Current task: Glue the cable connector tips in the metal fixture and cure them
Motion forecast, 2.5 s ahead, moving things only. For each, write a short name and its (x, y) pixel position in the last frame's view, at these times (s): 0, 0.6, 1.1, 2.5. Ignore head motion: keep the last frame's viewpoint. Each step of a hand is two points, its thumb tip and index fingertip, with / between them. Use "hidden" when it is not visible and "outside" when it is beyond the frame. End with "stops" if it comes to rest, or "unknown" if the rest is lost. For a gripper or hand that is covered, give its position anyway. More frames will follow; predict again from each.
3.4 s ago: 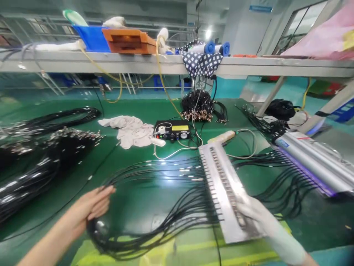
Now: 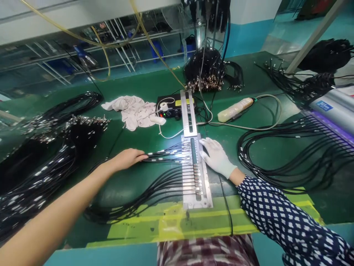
looped bundle of black cables: (136, 186) (132, 185) (131, 183) (126, 170)
left hand: (151, 153)/(144, 159) (159, 197)/(158, 189) (163, 187)/(158, 193) (156, 168)/(154, 151)

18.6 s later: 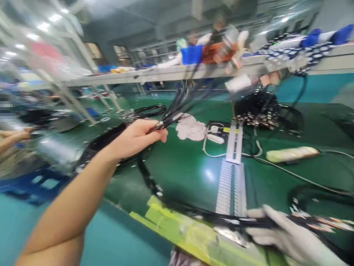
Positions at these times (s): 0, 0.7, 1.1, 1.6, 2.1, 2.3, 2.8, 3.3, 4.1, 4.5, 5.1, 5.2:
looped bundle of black cables: (166, 192) (183, 183) (184, 185) (190, 185) (189, 187) (191, 187) (190, 187) (184, 190) (195, 185) stops
left hand: (169, 136)/(165, 143) (216, 173)/(210, 172) (211, 177)/(203, 180) (227, 184)/(228, 183) (214, 176)/(211, 178) (215, 176)/(216, 175) (208, 172)/(210, 171) (197, 165)/(196, 163) (220, 176)/(226, 179) (219, 175)/(226, 177) (219, 177)/(226, 178) (216, 177)/(225, 178)
right hand: (250, 206)/(237, 216) (245, 168)/(242, 162) (239, 175)/(238, 162) (246, 187)/(242, 182) (240, 190)/(239, 192) (242, 186)/(240, 184) (247, 182)/(244, 179) (247, 182)/(244, 179) (248, 182)/(244, 178) (247, 182)/(244, 179) (247, 183)/(244, 178) (245, 185)/(243, 176)

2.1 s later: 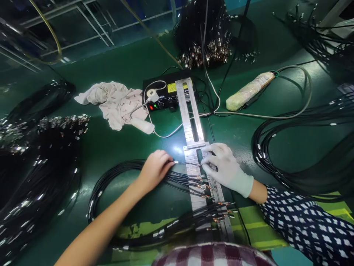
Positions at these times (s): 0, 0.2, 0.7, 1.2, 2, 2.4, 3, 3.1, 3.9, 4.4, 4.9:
looped bundle of black cables: (144, 203) (145, 203) (145, 201) (143, 202) (147, 202) (148, 199) (150, 197) (149, 198) (145, 207) (144, 202) (145, 200)
left hand: (174, 162)/(173, 164) (174, 163)/(176, 159) (166, 161)/(168, 157) (150, 157)/(149, 154) (180, 162)/(188, 159) (178, 160)/(188, 156) (179, 161)/(188, 157) (176, 162)/(187, 157) (180, 174)/(183, 170) (177, 164)/(181, 161) (176, 162)/(182, 159)
right hand: (206, 163)/(206, 166) (207, 159)/(204, 158) (211, 152)/(207, 150) (211, 152)/(207, 150) (212, 152)/(207, 150) (211, 153)/(207, 150) (211, 152)/(207, 148) (210, 154)/(206, 145) (209, 154)/(205, 141) (214, 156)/(210, 143) (213, 157)/(209, 146)

